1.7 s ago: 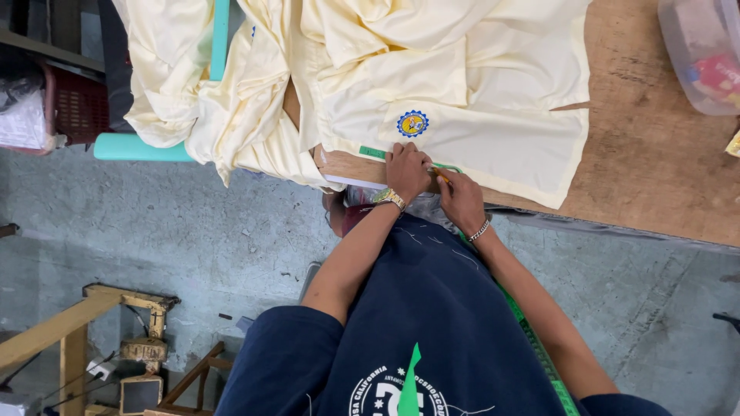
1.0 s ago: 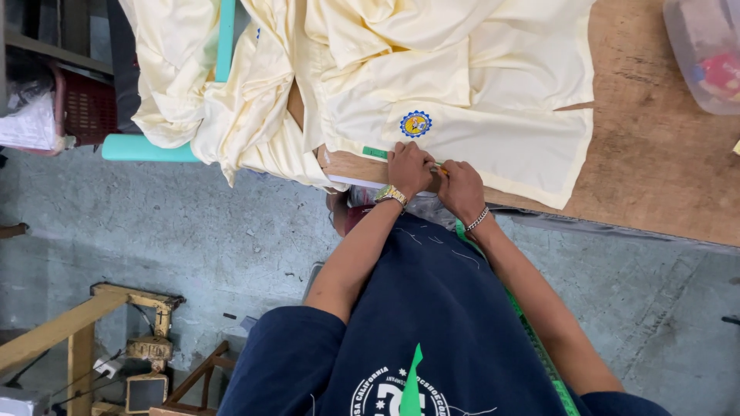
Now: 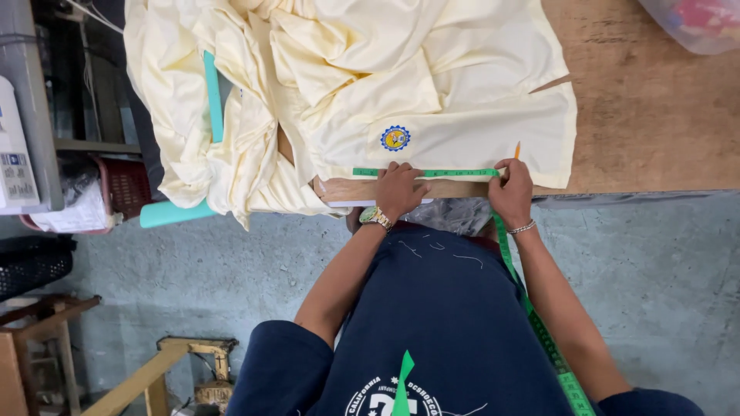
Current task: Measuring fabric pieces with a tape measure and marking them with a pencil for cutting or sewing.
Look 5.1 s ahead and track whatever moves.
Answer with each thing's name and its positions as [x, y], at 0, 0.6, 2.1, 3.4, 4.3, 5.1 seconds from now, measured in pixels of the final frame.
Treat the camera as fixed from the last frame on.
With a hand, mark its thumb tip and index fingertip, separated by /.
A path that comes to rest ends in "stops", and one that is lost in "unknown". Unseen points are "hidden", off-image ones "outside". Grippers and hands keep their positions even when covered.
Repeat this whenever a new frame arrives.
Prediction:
green tape measure: [451, 173] [459, 173] [468, 176] stops
yellow-orange pencil: [516, 154] [527, 157] [528, 161] [571, 165] stops
left hand: [429, 186]/[422, 176] [437, 207]/[424, 183] [435, 213]/[425, 197] [429, 213]/[422, 198] [428, 207]/[426, 195] [430, 201]/[423, 194]
right hand: [497, 180]/[497, 170] [501, 171]/[510, 177] [512, 180]/[510, 176] [540, 179]/[547, 170] [541, 180]/[547, 168] [552, 187]/[548, 168]

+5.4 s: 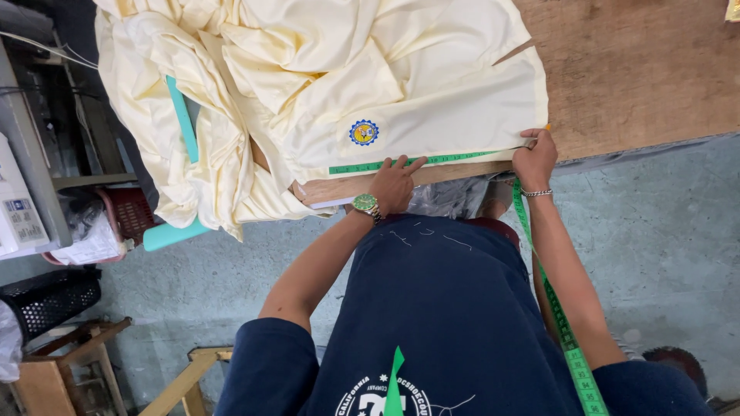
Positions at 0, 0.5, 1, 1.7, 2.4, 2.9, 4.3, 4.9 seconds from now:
green tape measure: [442, 158] [441, 157] [438, 158] [431, 161] [428, 160] [427, 160] [439, 161] [444, 158]
yellow-orange pencil: [547, 129] [547, 128] [489, 130] [448, 155] [445, 158] [449, 154] [450, 164] [445, 172]
left hand: [413, 196]/[405, 186] [424, 199]/[409, 185] [429, 195]/[411, 182] [421, 196]/[409, 184] [427, 196]/[410, 186] [417, 191]/[404, 174] [437, 160]/[432, 163] [436, 160]/[432, 161]
right hand: [530, 157]/[521, 139] [528, 153]/[519, 138] [467, 159]/[469, 145] [440, 166]/[442, 154] [439, 168]/[437, 160] [441, 165]/[441, 163] [453, 164]/[444, 155] [445, 174]/[439, 164]

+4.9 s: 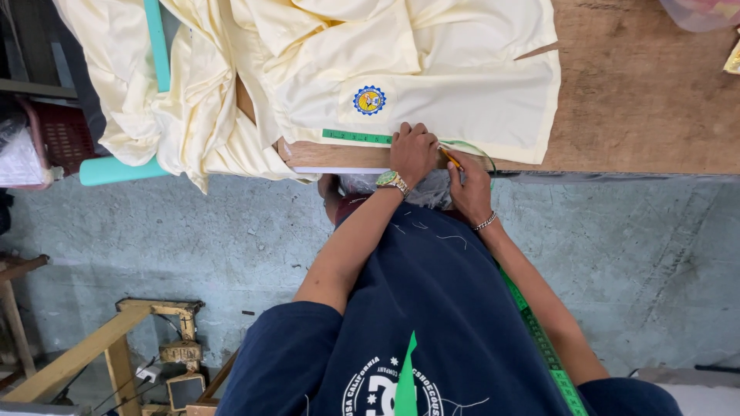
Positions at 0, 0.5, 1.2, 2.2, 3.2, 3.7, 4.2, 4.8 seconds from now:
green tape measure: [446, 143] [447, 143] [443, 142] [450, 144] [467, 147] [479, 148] [469, 149] [479, 151]
yellow-orange pencil: [451, 158] [452, 157] [451, 144] [536, 148] [557, 128] [568, 128] [496, 141] [503, 138]
left hand: [438, 144]/[433, 144] [437, 144]/[433, 145] [437, 139]/[432, 142] [432, 166]/[431, 147] [433, 179]/[429, 166] [436, 175]/[431, 166] [440, 167]/[440, 165] [472, 159]/[474, 148]
right hand: [450, 161]/[446, 149] [450, 157]/[447, 148] [447, 141]/[453, 152] [515, 163]/[519, 159] [531, 149]/[539, 135] [530, 156]/[546, 132] [488, 158]/[489, 155] [490, 153]/[492, 151]

